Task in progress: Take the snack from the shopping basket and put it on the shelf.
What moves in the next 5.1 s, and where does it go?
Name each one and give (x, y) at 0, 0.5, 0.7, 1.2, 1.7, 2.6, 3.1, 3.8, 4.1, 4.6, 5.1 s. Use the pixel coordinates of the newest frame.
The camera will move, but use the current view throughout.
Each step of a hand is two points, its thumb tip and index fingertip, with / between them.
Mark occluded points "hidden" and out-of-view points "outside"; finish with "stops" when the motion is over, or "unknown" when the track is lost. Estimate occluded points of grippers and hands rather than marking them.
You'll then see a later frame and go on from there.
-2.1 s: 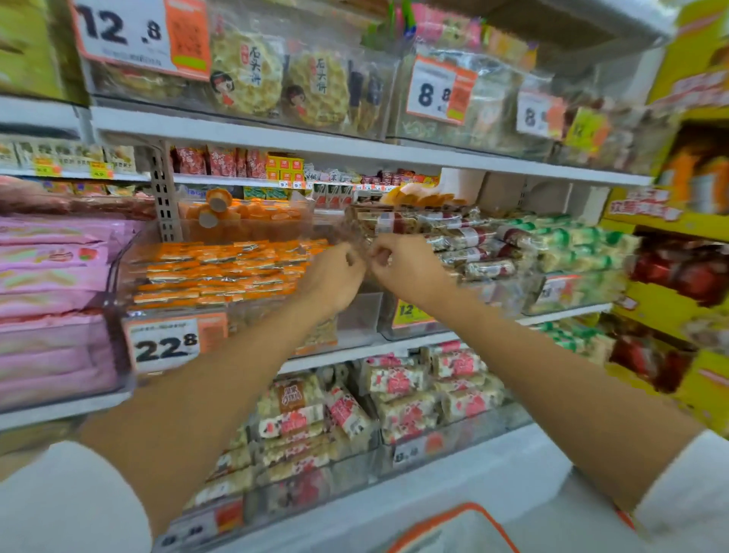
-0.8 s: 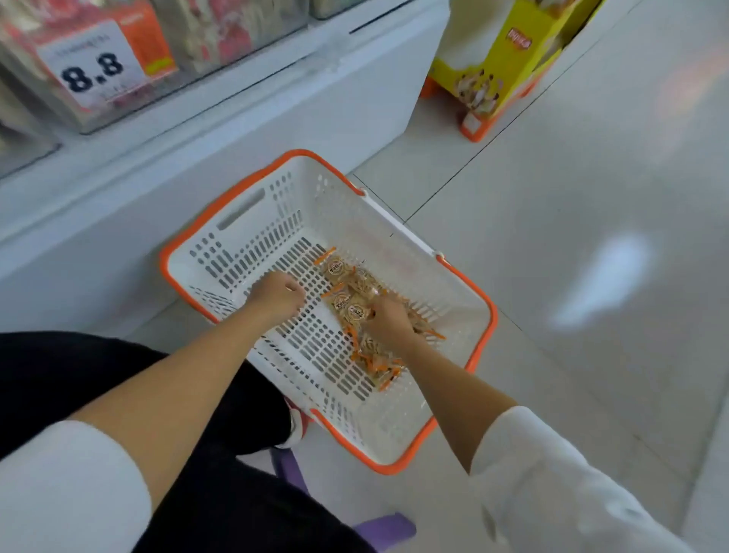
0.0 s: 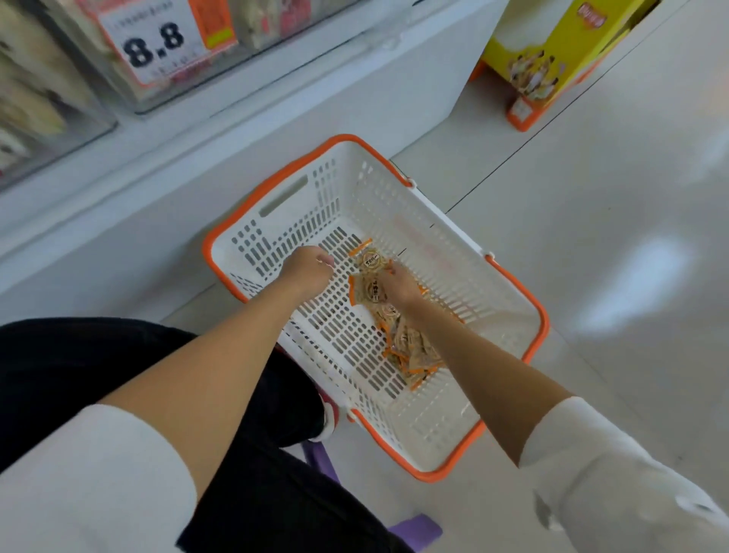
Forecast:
orange-edged snack packet: (370, 290) (229, 102) outside hidden hidden hidden hidden hidden hidden hidden hidden
left hand: (324, 268)/(333, 265) (215, 113)/(202, 98) outside unknown
right hand: (379, 275)/(377, 280) (247, 87)/(241, 80) outside unknown

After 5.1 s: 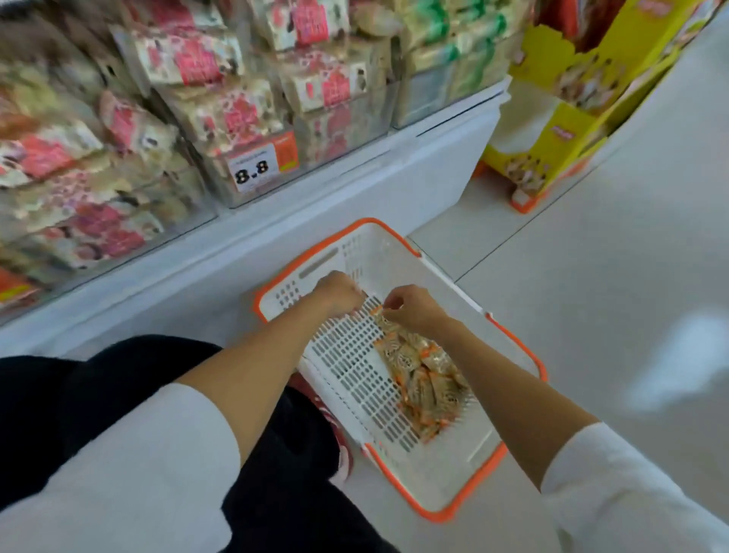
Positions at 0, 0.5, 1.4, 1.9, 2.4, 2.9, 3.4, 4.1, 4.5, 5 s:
orange-edged snack packet: (402, 357) (393, 350) (345, 261) (223, 49) outside hidden outside outside outside outside
left hand: (361, 300)/(358, 311) (341, 325)/(344, 329) (336, 228)/(333, 243) (209, 23)/(199, 54) outside outside outside outside outside outside
right hand: (386, 314)/(387, 315) (405, 358)/(408, 329) (336, 242)/(334, 259) (248, 54)/(265, 77) outside unknown

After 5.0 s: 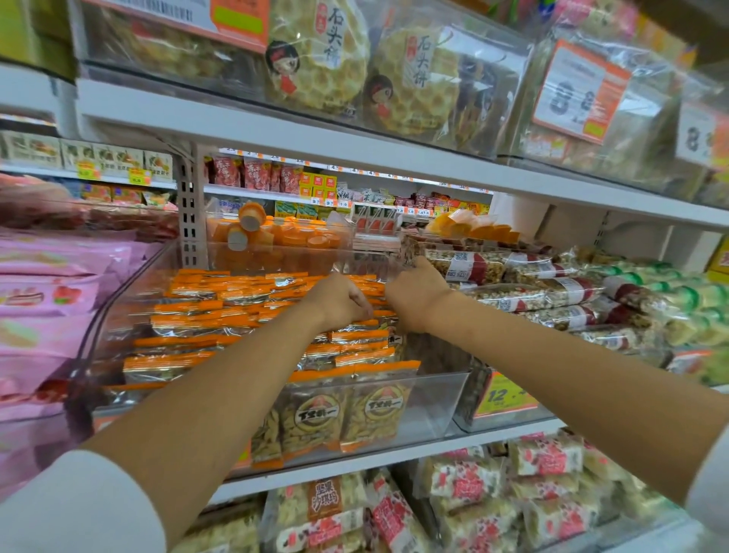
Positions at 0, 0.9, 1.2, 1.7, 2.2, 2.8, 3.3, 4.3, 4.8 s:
orange-edged snack packet: outside outside outside outside outside outside outside (484, 354) (392, 277)
left hand: (370, 313)/(372, 315) (457, 362)/(446, 393) outside outside outside outside outside (490, 335)/(453, 364) (382, 265)/(372, 261)
right hand: (397, 316)/(406, 310) (485, 381)/(481, 375) outside outside outside outside outside (489, 345)/(492, 309) (394, 267)/(391, 239)

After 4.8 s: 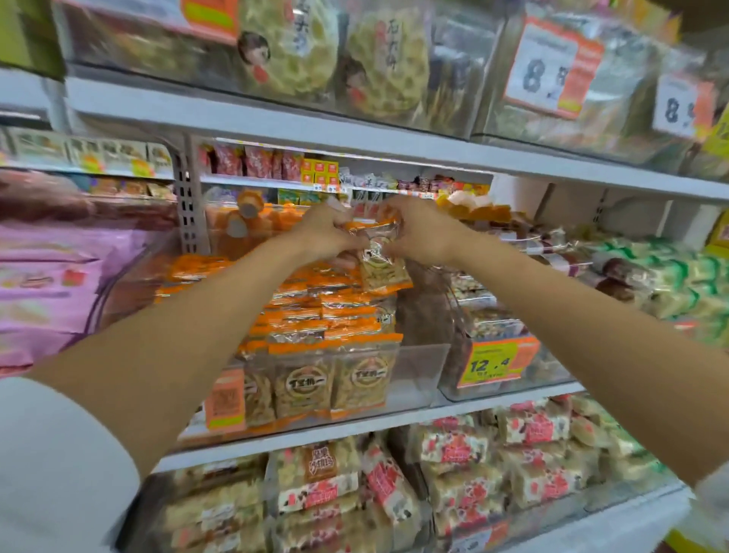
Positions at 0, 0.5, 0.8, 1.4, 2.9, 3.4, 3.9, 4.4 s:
orange-edged snack packet: (379, 258) (367, 287) (368, 286) (368, 290) hidden hidden hidden hidden
left hand: (369, 246)/(361, 243) (376, 302)/(358, 306) (367, 303)/(362, 307) (373, 303)/(364, 309) outside outside outside outside
right hand: (381, 247)/(378, 221) (383, 312)/(388, 298) (390, 302)/(393, 306) (387, 321)/(399, 303) outside outside outside outside

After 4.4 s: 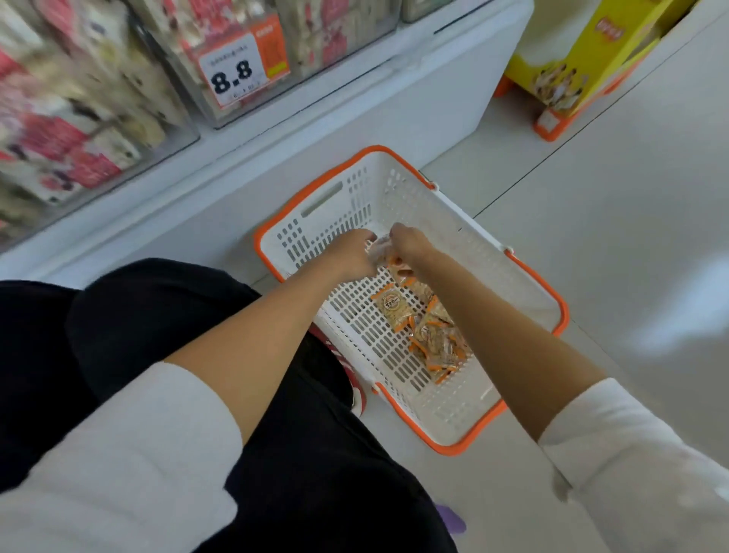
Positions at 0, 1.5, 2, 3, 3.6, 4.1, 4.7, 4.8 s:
orange-edged snack packet: (380, 247) outside outside hidden hidden hidden hidden hidden

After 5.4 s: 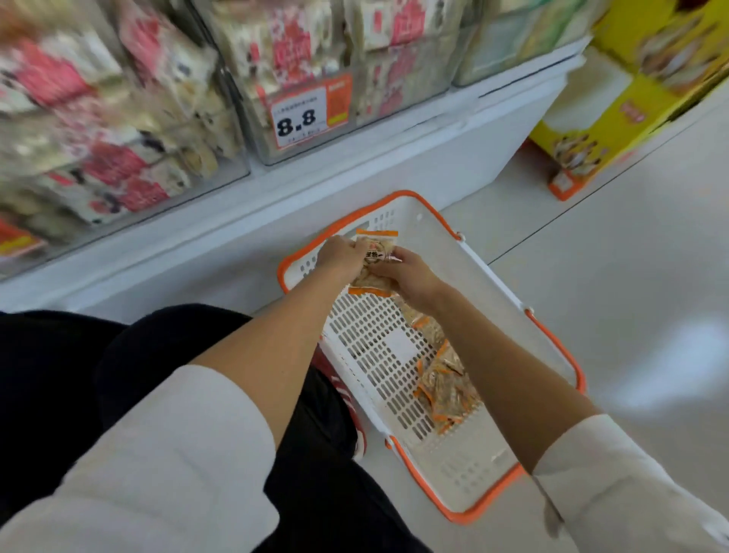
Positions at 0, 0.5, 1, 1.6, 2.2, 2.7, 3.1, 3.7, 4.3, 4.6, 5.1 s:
orange-edged snack packet: (374, 262) (319, 57) hidden outside outside outside hidden hidden hidden hidden hidden
orange-edged snack packet: (409, 302) (409, 302) (409, 302) (409, 302) (409, 302) (409, 302) (409, 302) (409, 302) (409, 302) (406, 297) (380, 276)
left hand: (364, 240)/(358, 258) (301, 14)/(293, 24) unknown
right hand: (370, 276)/(369, 264) (339, 32)/(348, 47) unknown

